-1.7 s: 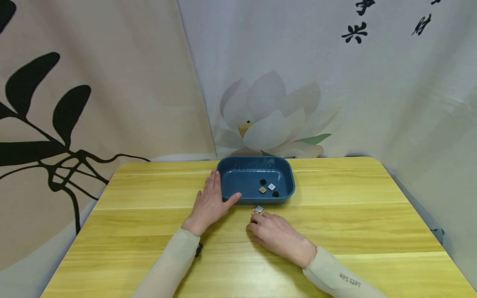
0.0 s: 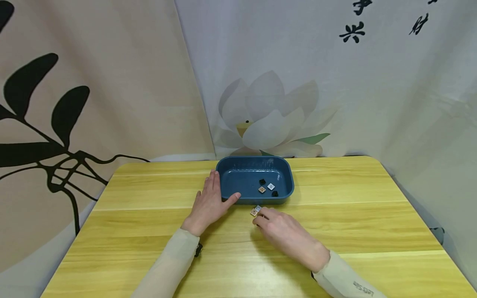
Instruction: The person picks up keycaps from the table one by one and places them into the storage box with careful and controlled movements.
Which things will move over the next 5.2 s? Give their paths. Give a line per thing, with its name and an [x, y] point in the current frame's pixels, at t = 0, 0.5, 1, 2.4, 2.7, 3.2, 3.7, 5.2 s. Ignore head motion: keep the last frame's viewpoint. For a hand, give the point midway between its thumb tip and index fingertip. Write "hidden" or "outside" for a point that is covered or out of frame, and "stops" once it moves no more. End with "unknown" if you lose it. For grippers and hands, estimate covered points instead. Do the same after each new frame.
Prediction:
black keycap: [256, 224] [260, 204] [254, 186] stops
right hand: [252, 224] [254, 205] [247, 188] [245, 181] [247, 178] [254, 176] [271, 180] unknown

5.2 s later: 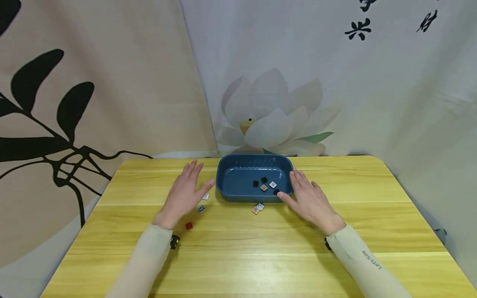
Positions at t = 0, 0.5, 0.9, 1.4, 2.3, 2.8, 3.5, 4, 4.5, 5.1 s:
red keycap: [189, 225] [189, 225] [189, 225] [189, 224] [209, 207] [233, 190] [246, 177] hidden hidden hidden
left hand: [204, 172] [193, 193] [193, 215] [191, 226] [210, 208] [235, 191] [245, 177] [243, 178] [242, 182] [246, 178]

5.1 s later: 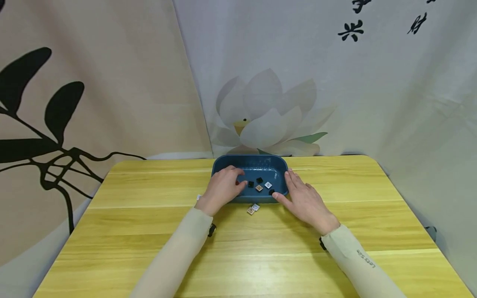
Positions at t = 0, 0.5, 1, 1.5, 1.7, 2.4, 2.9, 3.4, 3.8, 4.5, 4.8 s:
blue-gray keycap: hidden hidden hidden hidden hidden [195, 211] [195, 212] [201, 207] [207, 200] [226, 188] [236, 185]
left hand: [241, 178] [239, 174] [218, 177] [201, 189] [198, 193] [197, 210] [195, 213] [200, 208] [207, 202] [226, 190] [235, 187]

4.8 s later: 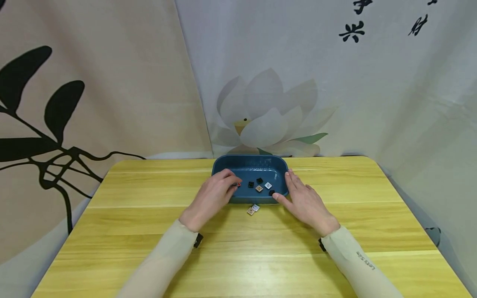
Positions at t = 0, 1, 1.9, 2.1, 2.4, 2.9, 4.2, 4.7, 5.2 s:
left hand: [235, 187] [244, 184] [245, 184] [243, 180] [235, 176] [215, 172] [202, 197] [200, 203] [197, 203]

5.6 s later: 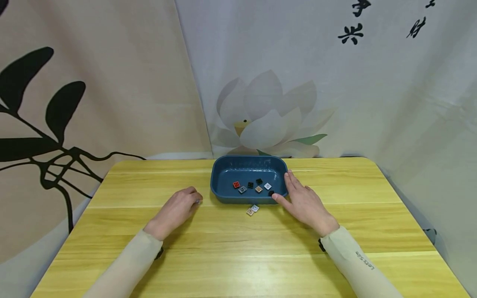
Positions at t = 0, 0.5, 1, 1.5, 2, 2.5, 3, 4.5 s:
white keycap: [199, 201] [203, 197] [209, 193] [220, 187] [229, 183] [233, 181] [232, 183] [228, 187]
left hand: [196, 202] [200, 197] [207, 193] [217, 189] [228, 185] [231, 181] stops

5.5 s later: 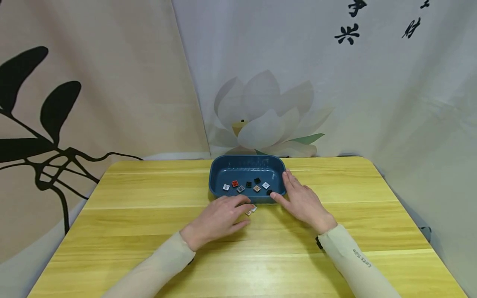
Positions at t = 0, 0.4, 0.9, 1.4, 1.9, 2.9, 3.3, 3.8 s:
beige keycap: [249, 213] [249, 213] [249, 213] [249, 214] [244, 217] [235, 187] [232, 183] [230, 182]
left hand: [248, 215] [252, 221] [251, 224] [245, 220] [239, 223] [233, 188] [231, 182] [230, 183]

